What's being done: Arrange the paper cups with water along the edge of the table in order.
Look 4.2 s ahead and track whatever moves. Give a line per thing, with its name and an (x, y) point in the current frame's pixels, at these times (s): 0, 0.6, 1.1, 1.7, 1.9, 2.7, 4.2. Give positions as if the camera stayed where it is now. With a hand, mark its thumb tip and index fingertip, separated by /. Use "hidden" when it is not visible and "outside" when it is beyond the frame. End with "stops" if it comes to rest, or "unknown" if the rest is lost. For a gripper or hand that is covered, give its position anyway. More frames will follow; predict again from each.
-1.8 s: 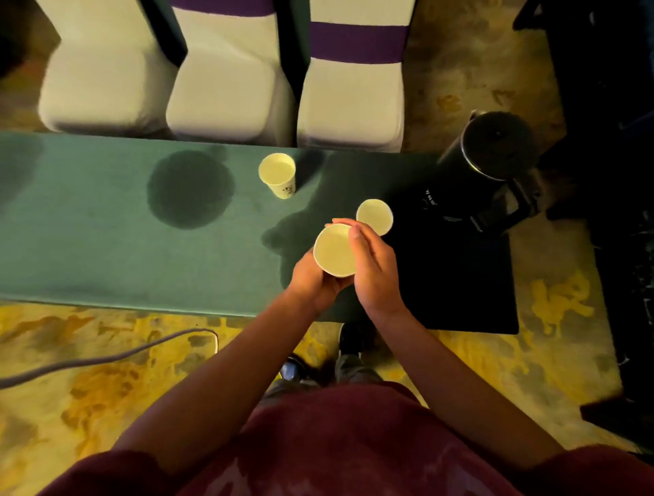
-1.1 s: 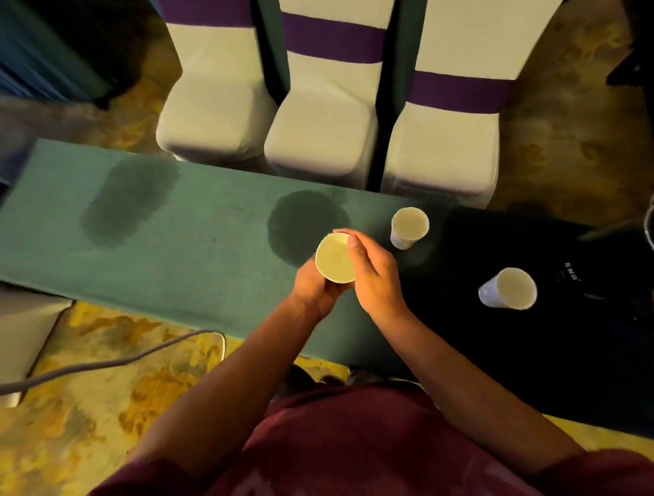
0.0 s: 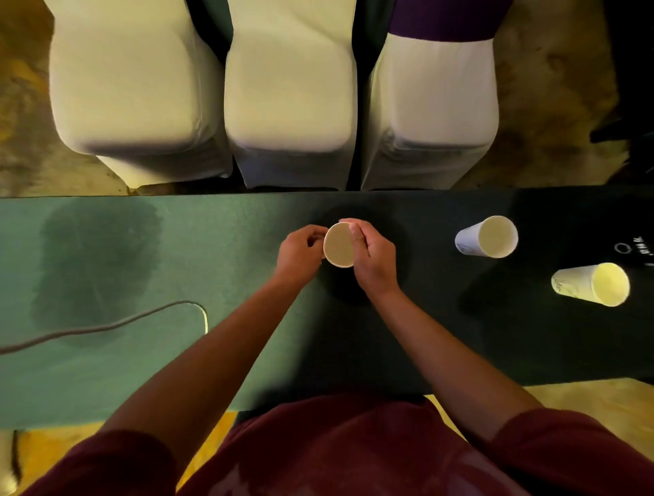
white paper cup: (593, 284) (593, 284) (593, 284) (593, 284) (593, 284) (607, 279) (334, 368)
left hand: (323, 240)/(329, 233) (334, 230)/(347, 216) (497, 300)/(518, 298) (564, 285)/(573, 282) (562, 280)/(568, 276) (584, 272)/(603, 275) (328, 348)/(334, 338)
right hand: (355, 226)/(343, 223) (455, 235)/(444, 220) outside/(644, 288) outside (643, 270)/(622, 256) (640, 269)/(616, 257) (347, 357)/(321, 359)

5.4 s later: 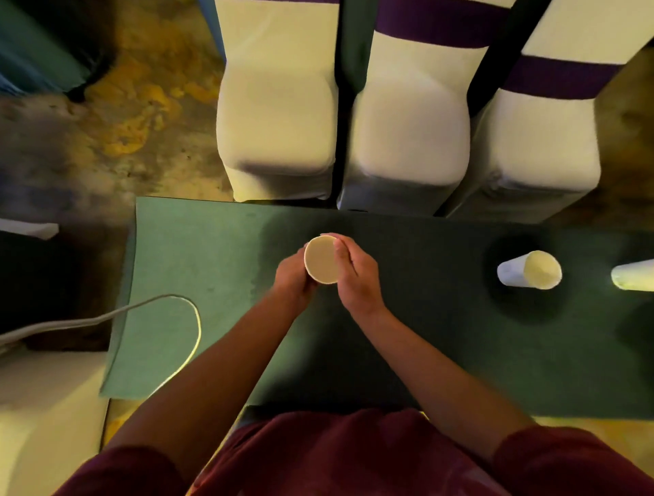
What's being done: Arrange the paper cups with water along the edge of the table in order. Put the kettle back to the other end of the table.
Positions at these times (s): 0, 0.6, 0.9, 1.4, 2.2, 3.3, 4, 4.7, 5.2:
white paper cup: (323, 260) (294, 259) (299, 263) (300, 265) (300, 265) hidden hidden hidden hidden
left hand: (321, 252)/(322, 252) (267, 243)/(283, 247) (268, 246)/(284, 249) (246, 233)/(259, 227) (412, 255)/(426, 246) outside outside outside outside
right hand: (339, 242)/(324, 237) (307, 244)/(299, 239) (310, 248)/(303, 245) (339, 249)/(328, 244) (521, 312)/(506, 318) outside outside outside outside

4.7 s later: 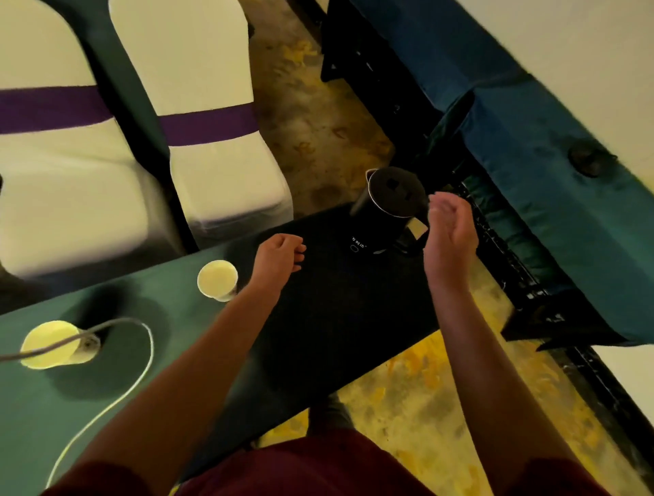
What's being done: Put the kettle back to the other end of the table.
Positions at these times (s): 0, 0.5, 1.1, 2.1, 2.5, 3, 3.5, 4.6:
black electric kettle: (386, 211) (386, 211) (369, 216) (358, 180) (366, 205) (412, 242) (442, 236) (602, 233)
left hand: (293, 239)/(303, 240) (333, 223)/(340, 223) (343, 217)/(353, 219) (346, 185)/(362, 185) (350, 212)/(363, 212) (427, 181)/(447, 167) (487, 160)/(514, 151) outside
right hand: (436, 208)/(435, 195) (442, 191)/(431, 196) (419, 229)/(429, 228) (446, 188)/(458, 193) (463, 228)/(473, 238) (519, 285)/(537, 293) (562, 286)/(592, 295) outside

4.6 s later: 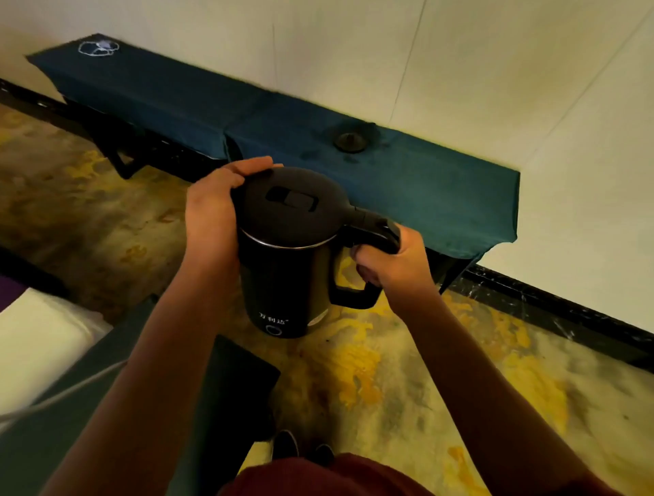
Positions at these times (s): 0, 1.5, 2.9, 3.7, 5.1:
black electric kettle: (290, 251) (362, 101) (335, 43) (349, 62) (358, 93)
left hand: (241, 186)/(272, 164) (338, 53)/(357, 46) (331, 2)/(341, 2) (342, 32)/(352, 36) (353, 71)/(357, 74)
right hand: (355, 256)/(362, 256) (403, 109)/(406, 106) (364, 53)/(365, 40) (372, 72)/(374, 61) (374, 109)/(379, 100)

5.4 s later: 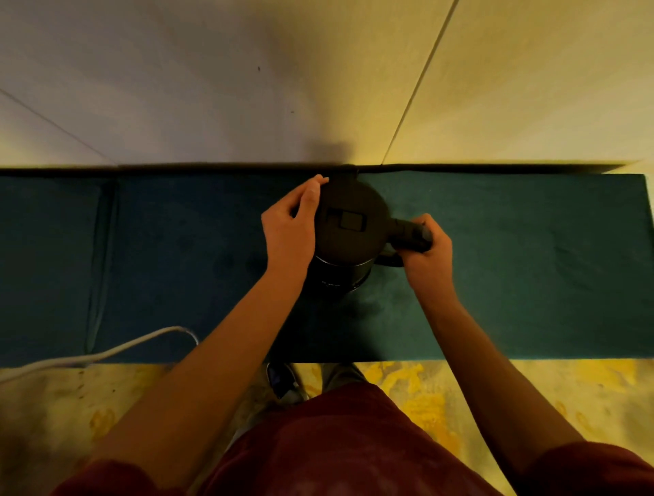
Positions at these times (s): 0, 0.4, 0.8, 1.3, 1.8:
black electric kettle: (346, 234) (349, 246) (347, 253) (343, 257) (341, 248)
left hand: (313, 185)/(322, 178) (312, 210)/(320, 200) (311, 213)/(320, 204) (305, 223)/(310, 210) (303, 219)/(307, 220)
right hand: (395, 245)/(407, 243) (399, 261)/(406, 258) (398, 258)/(407, 257) (398, 249)/(405, 248) (396, 250)/(402, 245)

